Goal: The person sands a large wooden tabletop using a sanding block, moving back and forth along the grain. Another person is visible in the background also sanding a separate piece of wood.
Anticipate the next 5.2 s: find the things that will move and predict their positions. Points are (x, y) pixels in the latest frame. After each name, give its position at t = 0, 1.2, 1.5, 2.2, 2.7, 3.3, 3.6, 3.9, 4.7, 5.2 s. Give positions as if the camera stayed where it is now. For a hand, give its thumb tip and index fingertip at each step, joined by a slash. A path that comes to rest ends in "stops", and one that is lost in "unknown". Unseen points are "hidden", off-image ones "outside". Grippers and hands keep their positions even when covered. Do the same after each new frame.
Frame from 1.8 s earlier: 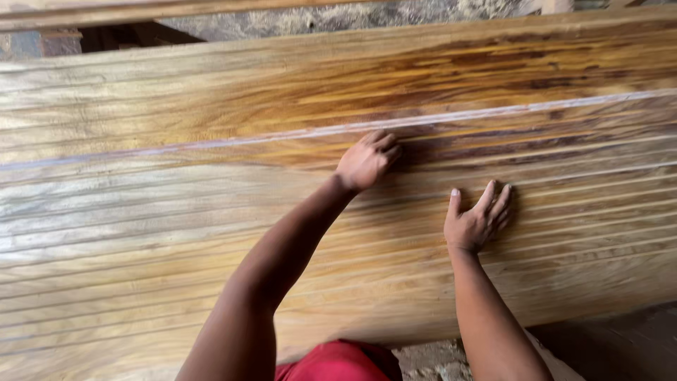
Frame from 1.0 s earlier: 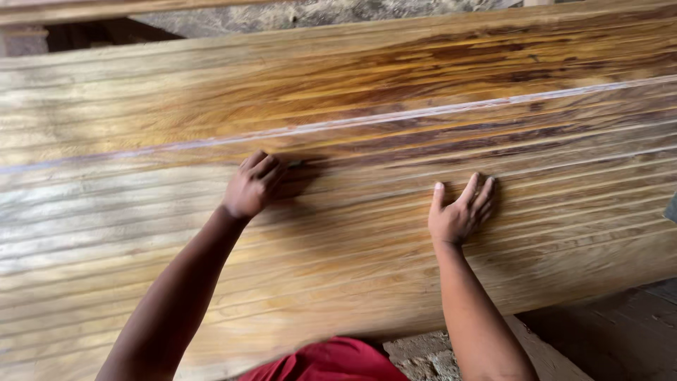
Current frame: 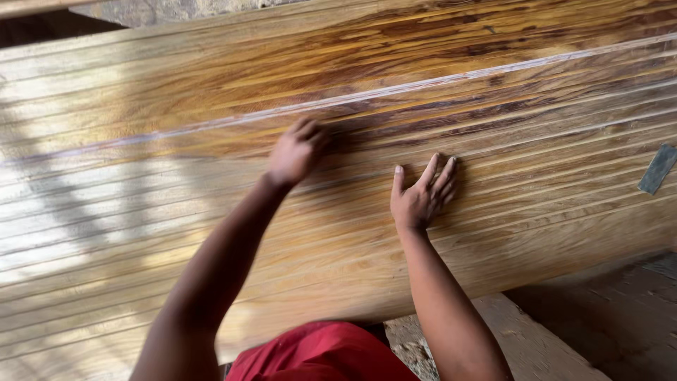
left hand: (324, 153)/(326, 145) (318, 155)/(316, 152) (406, 140)/(413, 130) (435, 138)/(445, 125) (477, 128)/(489, 113) (535, 113)/(553, 99) (464, 138)/(467, 127) (527, 115)/(538, 103) (433, 141)/(407, 120) (397, 170)/(355, 177)
right hand: (397, 177)/(436, 164) (453, 169)/(494, 154) (458, 168)/(497, 154) (464, 166)/(503, 151) (460, 166)/(499, 152) (475, 167)/(510, 148) (472, 171)/(505, 150) (473, 174)/(508, 154) (514, 173)/(544, 145) (529, 126)/(532, 121)

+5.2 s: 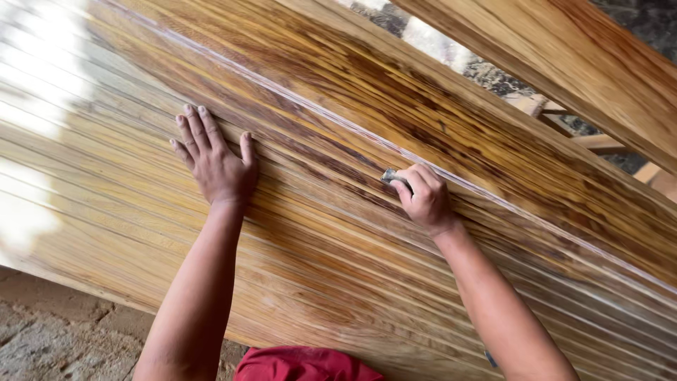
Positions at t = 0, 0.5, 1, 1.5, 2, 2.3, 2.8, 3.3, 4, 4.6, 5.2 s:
folded piece of dark sandpaper: (396, 179) (384, 173) (354, 154) (381, 162) (393, 171) (497, 224) (512, 223) (540, 234) (589, 273) (563, 259) (585, 266)
left hand: (247, 133)/(198, 108) (245, 134)/(195, 110) (251, 128)/(202, 104) (253, 125)/(204, 99) (253, 127)/(205, 103) (260, 129)/(211, 103) (258, 133)/(216, 108) (257, 139)/(225, 124) (521, 256)/(501, 213) (541, 269)/(522, 228) (545, 271)/(524, 231)
right hand: (396, 178)/(400, 173) (377, 173)/(380, 175) (354, 158)/(356, 157) (387, 173)/(392, 172) (402, 179)/(402, 183) (495, 215)/(494, 221) (512, 218)/(513, 221) (541, 230)/(539, 235) (587, 272)/(584, 275) (578, 262)/(575, 268) (590, 267)/(590, 275)

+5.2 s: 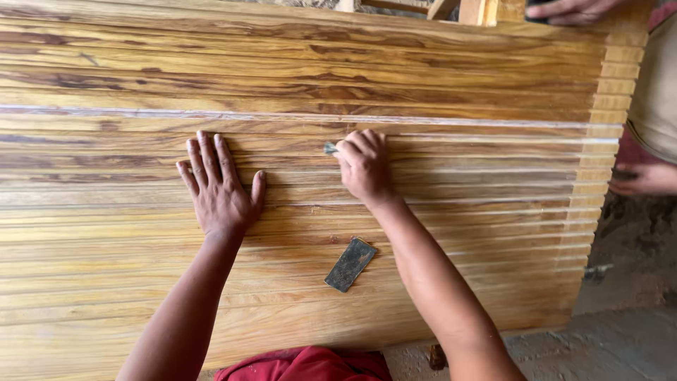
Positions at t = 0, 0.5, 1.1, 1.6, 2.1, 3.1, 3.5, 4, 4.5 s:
folded piece of dark sandpaper: (331, 148) (279, 150) (321, 153) (445, 131) (359, 133) (252, 128) (63, 113) (78, 110) (8, 110)
left hand: (262, 172)/(213, 137) (255, 171)/(207, 137) (269, 169)/(220, 134) (267, 169)/(220, 133) (258, 168)/(210, 130) (90, 145)/(28, 122) outside outside outside
right hand: (343, 147)/(348, 155) (290, 147)/(293, 154) (338, 150)/(342, 157) (452, 138)/(455, 138) (365, 133)/(368, 134) (256, 119)/(257, 124) (92, 117)/(93, 120) (101, 115)/(102, 118) (38, 115)/(34, 117)

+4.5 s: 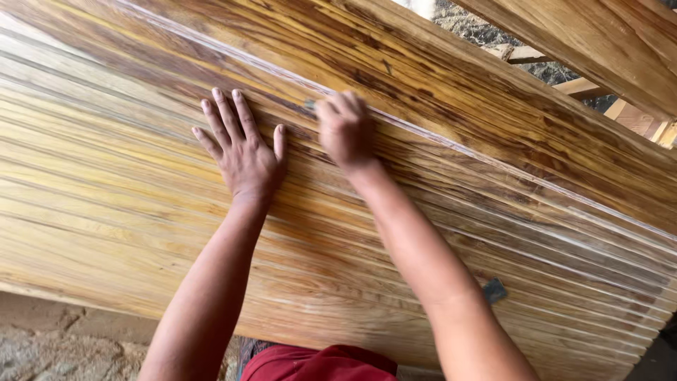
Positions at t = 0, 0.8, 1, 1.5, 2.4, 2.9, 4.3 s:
folded piece of dark sandpaper: (311, 107) (442, 162) (378, 139) (379, 127) (273, 94) (188, 48) (116, 18)
left hand: (282, 129)/(231, 95) (285, 129)/(235, 93) (286, 130)/(239, 95) (286, 131)/(235, 97) (220, 108)/(170, 61) (82, 56)/(3, 5) (87, 55)/(9, 8)
right hand: (331, 119)/(327, 120) (425, 157)/(423, 164) (387, 146)/(383, 150) (383, 136)/(384, 135) (286, 83)/(282, 91) (203, 56)/(199, 58) (124, 8)/(126, 21)

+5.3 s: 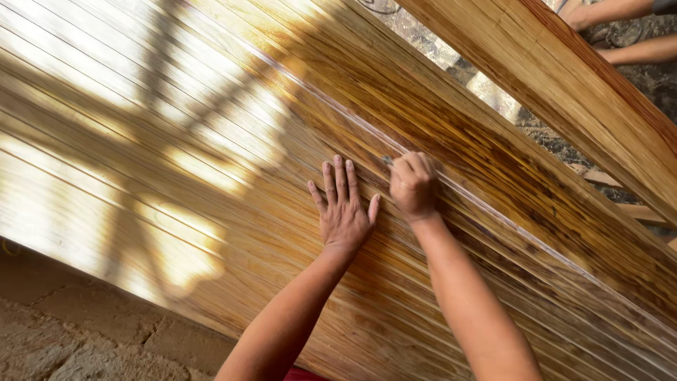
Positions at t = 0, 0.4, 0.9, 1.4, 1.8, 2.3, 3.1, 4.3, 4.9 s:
folded piece of dark sandpaper: (388, 161) (366, 177) (344, 147) (325, 134) (262, 85) (220, 57) (250, 84) (196, 47) (227, 64)
left hand: (377, 197)/(344, 164) (256, 143)/(220, 108) (233, 118)/(193, 79) (234, 116)/(191, 76) (232, 116)/(188, 76) (231, 117)/(187, 79) (211, 113)/(169, 69) outside (27, 6)/outside
right hand: (391, 163)/(395, 168) (370, 173)/(370, 176) (346, 146)/(347, 151) (337, 129)/(335, 135) (277, 95)/(278, 103) (239, 73)/(242, 78) (250, 84)/(253, 89) (199, 47)/(199, 50) (231, 66)/(231, 72)

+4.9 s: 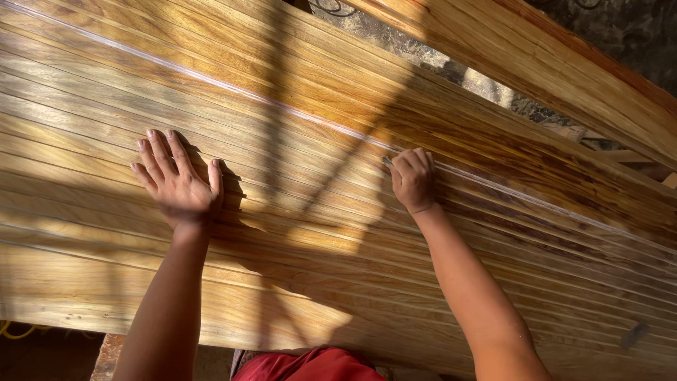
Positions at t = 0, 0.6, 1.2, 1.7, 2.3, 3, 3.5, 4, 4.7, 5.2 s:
folded piece of dark sandpaper: (387, 162) (263, 119) (125, 78) (64, 93) outside outside outside (199, 113) (156, 74) (224, 96)
left hand: (214, 156)/(168, 131) (206, 156)/(159, 130) (155, 165)/(121, 138) outside outside outside outside outside (74, 85)/outside (80, 87)/(7, 53)
right hand: (391, 163)/(393, 168) (276, 126)/(277, 129) (135, 86)/(139, 89) (66, 99)/(69, 101) outside outside outside (206, 113)/(202, 113) (169, 80)/(164, 83) (234, 104)/(226, 102)

